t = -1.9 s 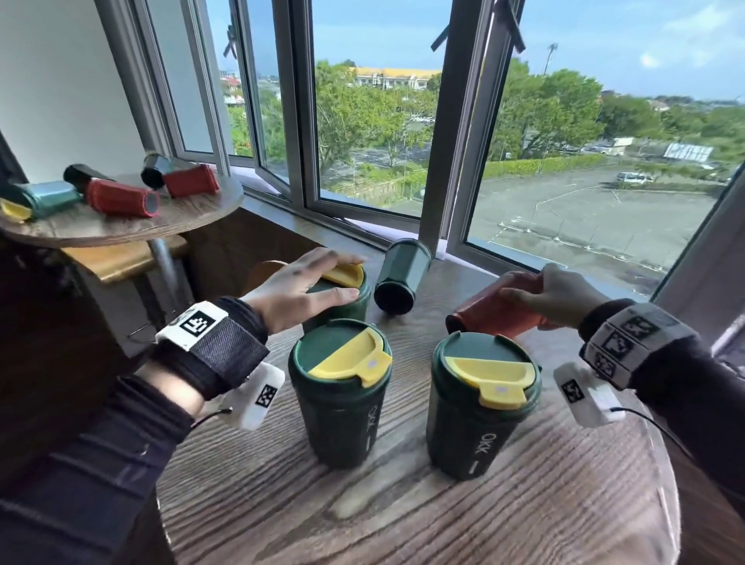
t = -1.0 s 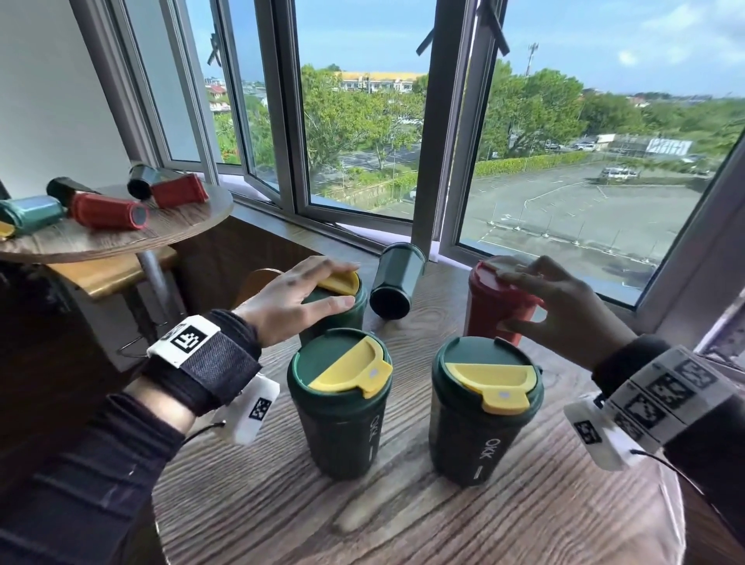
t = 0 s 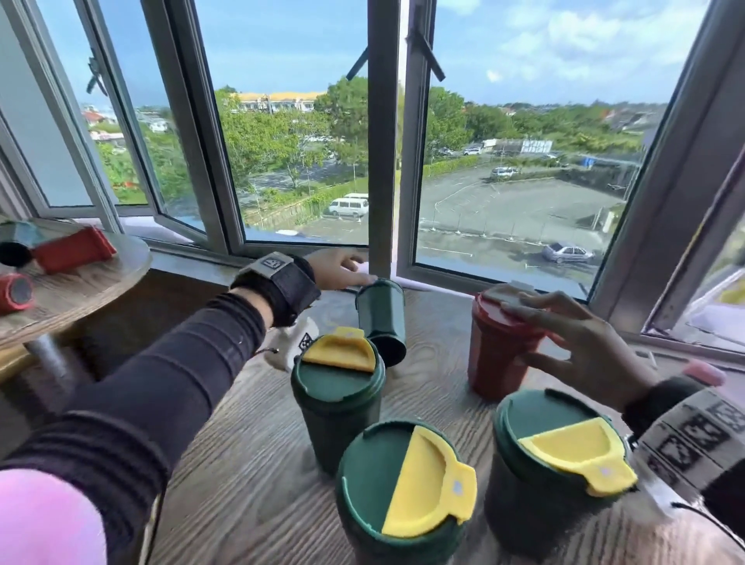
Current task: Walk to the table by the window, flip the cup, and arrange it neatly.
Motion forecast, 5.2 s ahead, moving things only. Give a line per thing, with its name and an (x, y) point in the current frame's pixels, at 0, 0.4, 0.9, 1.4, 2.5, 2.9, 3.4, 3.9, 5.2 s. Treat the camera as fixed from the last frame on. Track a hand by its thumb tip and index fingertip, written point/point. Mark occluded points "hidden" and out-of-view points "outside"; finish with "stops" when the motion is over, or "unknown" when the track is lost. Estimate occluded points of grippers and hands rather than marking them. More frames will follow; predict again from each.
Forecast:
red cup with grey lid flap: (503, 345) (497, 343) (502, 343) (502, 343) (503, 343) (502, 343) (501, 341) (503, 342) (462, 325)
green cup with yellow lid flap: (382, 319) (384, 321) (390, 306) (380, 311) (400, 324) (397, 329) (399, 333) stops
left hand: (375, 275)/(365, 260) (392, 304)/(379, 292) (394, 315)/(401, 267) (374, 319)/(381, 272) (410, 327)/(411, 277) (401, 339)/(413, 287) (410, 343)/(409, 289) (400, 354)/(419, 290) (395, 350)/(408, 288)
right hand: (515, 359)/(507, 308) (520, 354)/(509, 304) (520, 359)/(510, 306) (519, 358)/(508, 306) (518, 356)/(509, 303) (518, 357)/(510, 304) (514, 356)/(507, 304) (514, 357)/(507, 295) (462, 331)/(471, 272)

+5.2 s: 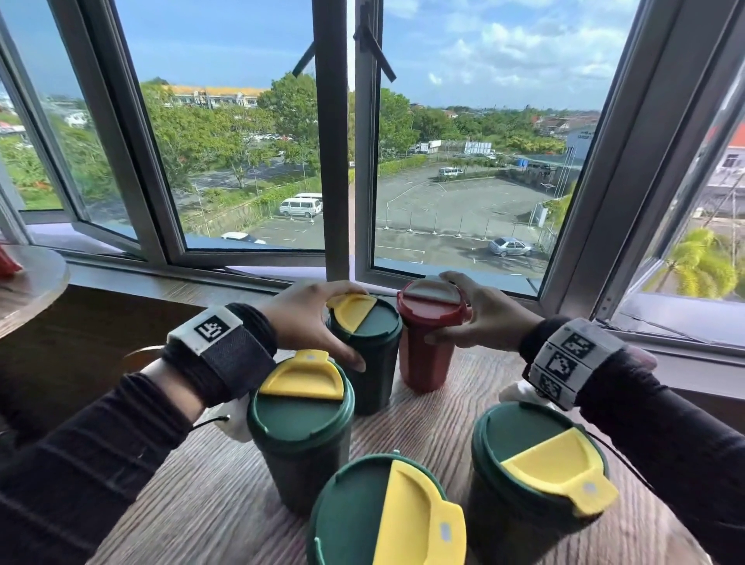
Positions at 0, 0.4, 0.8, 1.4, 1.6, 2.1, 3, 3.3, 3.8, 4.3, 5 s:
green cup with yellow lid flap: (367, 352) (365, 353) (365, 353) (359, 365) stops
green cup with yellow lid flap: (534, 481) (534, 481) (534, 481) (534, 481) (534, 481) (524, 486) (519, 409) (525, 406) (507, 387) (498, 380) (499, 376)
left hand: (361, 367)/(372, 298) (361, 367)/(369, 297) (360, 367)/(369, 296) (341, 355)/(344, 293) (324, 332)/(329, 303) (339, 415)/(350, 364) stops
right hand: (429, 341)/(435, 278) (428, 344)/(435, 280) (425, 341)/(436, 274) (479, 343)/(467, 301) (523, 364)/(492, 344) (531, 556)/(489, 408) (512, 432)/(489, 337) (545, 445)/(501, 332) (510, 406)/(499, 328) (496, 392)/(489, 319) (496, 384)/(492, 307)

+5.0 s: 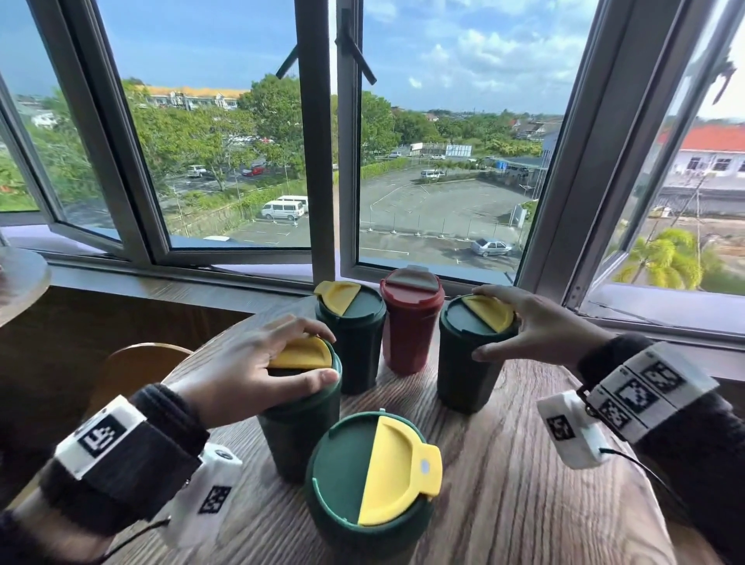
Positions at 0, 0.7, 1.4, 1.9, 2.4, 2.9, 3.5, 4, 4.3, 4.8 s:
green cup with yellow lid flap: (300, 404) (304, 405) (306, 404) (304, 407) (304, 408) (301, 405) (341, 398) (367, 403) (362, 403) (360, 407)
green cup with yellow lid flap: (372, 488) (377, 494) (464, 422) (468, 420) (477, 417) (476, 416) (475, 415) (471, 415) stops
green cup with yellow lid flap: (475, 352) (478, 320) stops
left hand: (330, 378)/(338, 341) (328, 380)/(337, 342) (325, 381)/(337, 343) (325, 383)/(337, 343) (325, 381)/(340, 340) (321, 417)/(303, 331) (351, 436)/(351, 329) (401, 435)/(361, 351) (388, 430)/(388, 341) (408, 420)/(369, 311)
right hand: (472, 358)/(468, 290) outside/(347, 397) (457, 460)/(460, 346) (458, 459)/(464, 349) (467, 452)/(474, 345) (464, 457)/(478, 344) (468, 457)/(480, 345) stops

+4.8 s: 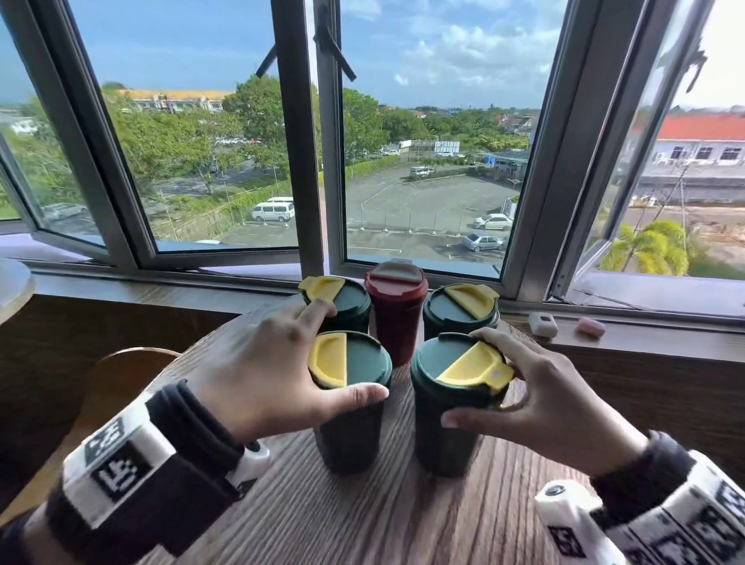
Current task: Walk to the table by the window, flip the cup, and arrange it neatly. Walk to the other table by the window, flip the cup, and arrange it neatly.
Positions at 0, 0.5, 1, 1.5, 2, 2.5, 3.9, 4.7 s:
green cup with yellow lid flap: (349, 401) (350, 399) (351, 390) (358, 387) (358, 382) (361, 380) (353, 375) hidden
green cup with yellow lid flap: (455, 402) (453, 402) (451, 401) (449, 402) (444, 394) (441, 391) (438, 384) (438, 384)
left hand: (388, 405)/(350, 303) (376, 431)/(352, 341) (375, 413)/(343, 325) (386, 402)/(344, 326) (386, 393)/(341, 325) (385, 393)/(338, 329) unknown
right hand: (450, 435)/(457, 331) (452, 435)/(459, 330) (451, 438)/(460, 328) (444, 437)/(458, 335) (431, 429)/(451, 329) (423, 429)/(447, 330) unknown

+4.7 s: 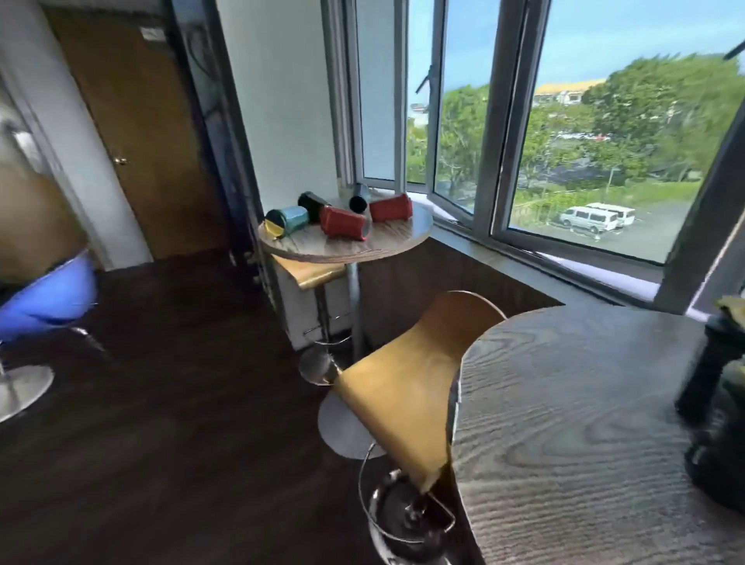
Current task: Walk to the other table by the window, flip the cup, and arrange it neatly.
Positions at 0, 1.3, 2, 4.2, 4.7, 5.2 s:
red cup with grey lid flap: (345, 224) (345, 224) (345, 224) (345, 224) (343, 222) (342, 198)

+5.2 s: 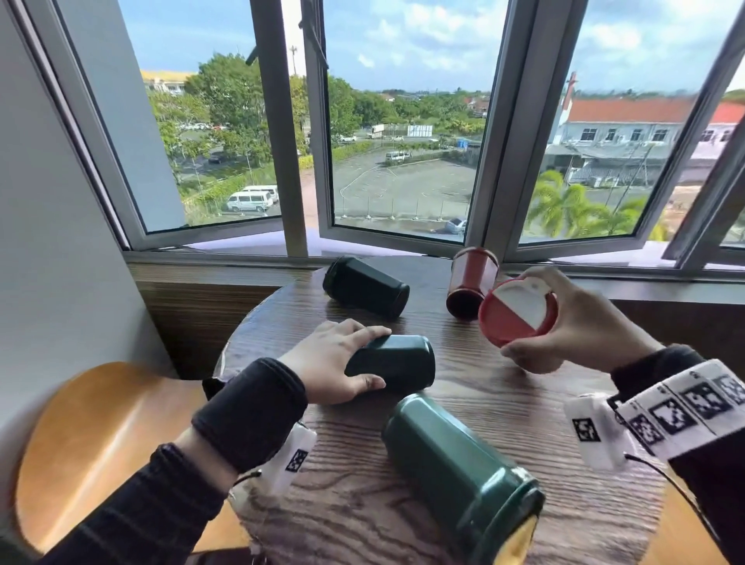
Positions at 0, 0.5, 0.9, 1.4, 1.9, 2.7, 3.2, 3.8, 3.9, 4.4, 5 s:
red cup with grey lid flap: (519, 319) (504, 331) (502, 331) (501, 331) (502, 330) (506, 331) (517, 337) stops
green cup with yellow lid flap: (382, 362) (383, 363) (384, 366) (377, 365) (375, 329) (391, 331) stops
green cup with yellow lid flap: (463, 480) (463, 480) (463, 480) (463, 480) (463, 480) (463, 480) (463, 480) (473, 458) (484, 447) (493, 393) (466, 385)
left hand: (386, 376)/(392, 323) (387, 378)/(393, 324) (388, 390)/(391, 318) (353, 393)/(351, 335) (382, 337)/(375, 273) (415, 332)/(415, 282) stops
right hand: (503, 357)/(514, 281) (491, 315)/(519, 278) (494, 313)/(520, 277) (489, 315)/(519, 278) (487, 314)/(519, 274) (491, 317)/(522, 274) (524, 429)/(504, 358) (494, 543)/(477, 407) (504, 517)/(490, 398) (492, 421)/(493, 326) (458, 408)/(453, 325)

